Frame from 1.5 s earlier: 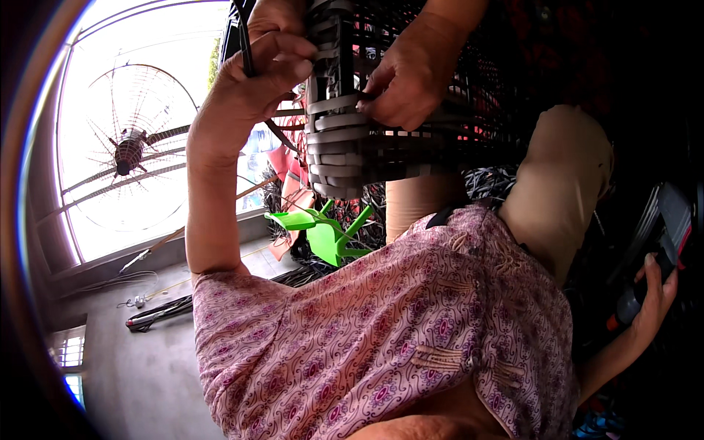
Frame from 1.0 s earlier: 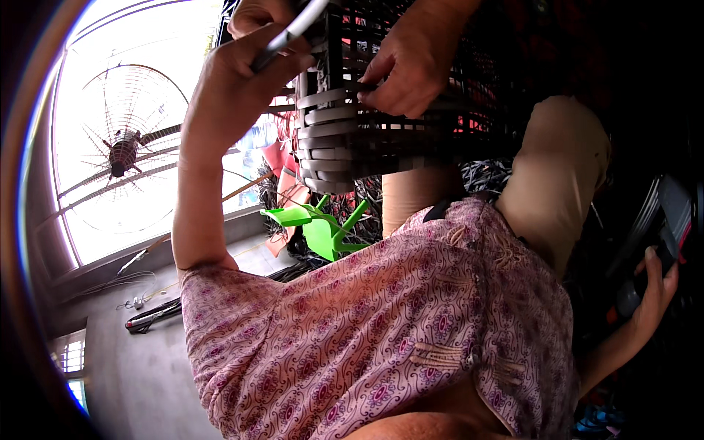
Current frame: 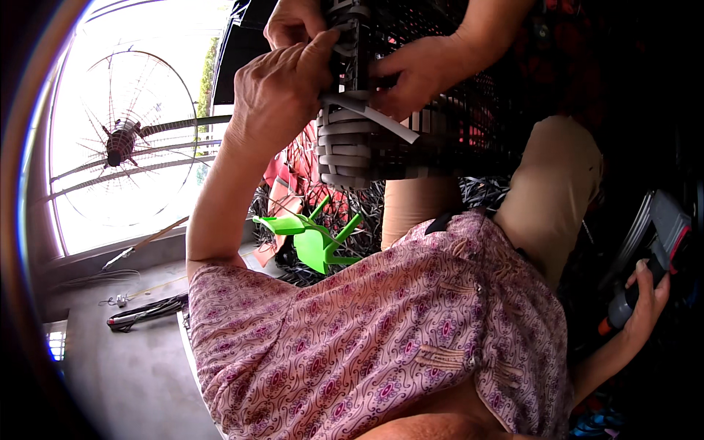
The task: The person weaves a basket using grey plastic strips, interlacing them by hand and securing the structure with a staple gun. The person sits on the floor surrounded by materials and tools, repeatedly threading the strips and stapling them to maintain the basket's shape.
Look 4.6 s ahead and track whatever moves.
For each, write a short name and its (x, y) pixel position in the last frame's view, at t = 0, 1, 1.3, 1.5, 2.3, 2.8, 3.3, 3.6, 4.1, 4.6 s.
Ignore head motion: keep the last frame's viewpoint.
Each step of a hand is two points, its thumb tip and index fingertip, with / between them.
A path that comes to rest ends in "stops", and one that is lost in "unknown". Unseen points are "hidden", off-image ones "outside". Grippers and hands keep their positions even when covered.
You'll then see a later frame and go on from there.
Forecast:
grey and red staple gun: (656, 240) (654, 245) (655, 241) (661, 242) (660, 238) (631, 130) (528, 17) outside outside outside
woven plastic basket: (391, 110) (385, 98) (370, 94) (356, 93) (392, 103) (381, 110) (373, 114) (372, 113) (378, 112) (377, 111)
grey plastic strip: (357, 109) (298, 47) (156, 88) (198, 89) (354, 63) (345, 72) (340, 71) (343, 68) (351, 67) (353, 66)
left hand: (324, 71)/(335, 35) (259, 50)/(255, 47) (197, 57)/(236, 33) (149, 105)/(213, 42) (320, 63)/(328, 82) (324, 57)/(312, 85) (312, 55)/(321, 76) (327, 58)/(318, 86) (336, 59)/(330, 83) (338, 59)/(337, 79)
right hand: (640, 265)/(644, 260) (640, 268)/(647, 261) (639, 267)/(645, 258) (641, 269)/(648, 258) (640, 269)/(647, 265) (604, 278)/(625, 236) (543, 208)/(586, 160) (524, 112)/(553, 67) (503, 78)/(518, 35) (493, 68)/(505, 19)

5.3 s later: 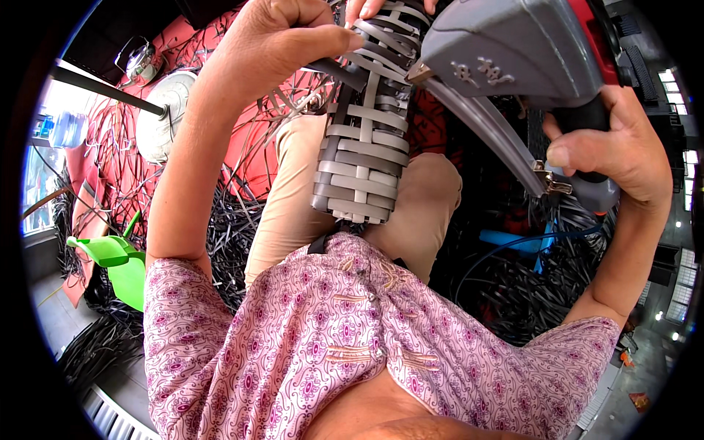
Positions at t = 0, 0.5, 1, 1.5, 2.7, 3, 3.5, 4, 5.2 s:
grey and red staple gun: (523, 79) (515, 79) (571, 184) (539, 235) (532, 238) (527, 241) (518, 241) (518, 243) (533, 241)
woven plastic basket: (368, 119) (363, 122) (362, 123) (322, 122) (409, 130) (412, 129) (394, 137) (397, 150) (405, 142)
grey plastic strip: (367, 57) (359, 58) (328, 44) (270, 31) (393, 44) (404, 41) (385, 38) (397, 35) (381, 123)
left hand: (352, 40)/(325, 55) (318, 36)/(327, 39) outside/(324, 16) outside/(224, 12) (406, 13)/(344, 37) (413, 58)/(379, 49) (379, 100)/(358, 58) (378, 97)/(376, 58) (407, 64)/(416, 43)
right hand: (564, 154)/(564, 127) (574, 157)/(571, 127) (576, 236)/(574, 209) (544, 251)/(541, 248) (531, 252)/(527, 256) (530, 252)/(526, 255) (523, 252)/(520, 250) (514, 262)/(514, 253) (524, 258)/(526, 250)

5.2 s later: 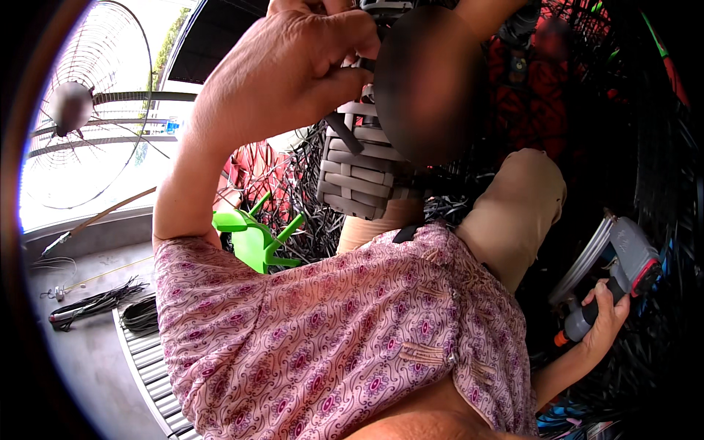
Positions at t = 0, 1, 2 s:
woven plastic basket: (374, 143) (384, 116) (400, 98)
grey plastic strip: (343, 132) (365, 41) (353, 32)
left hand: (358, 76)/(360, 55) (305, 30)/(313, 33) (325, 48)/(349, 34)

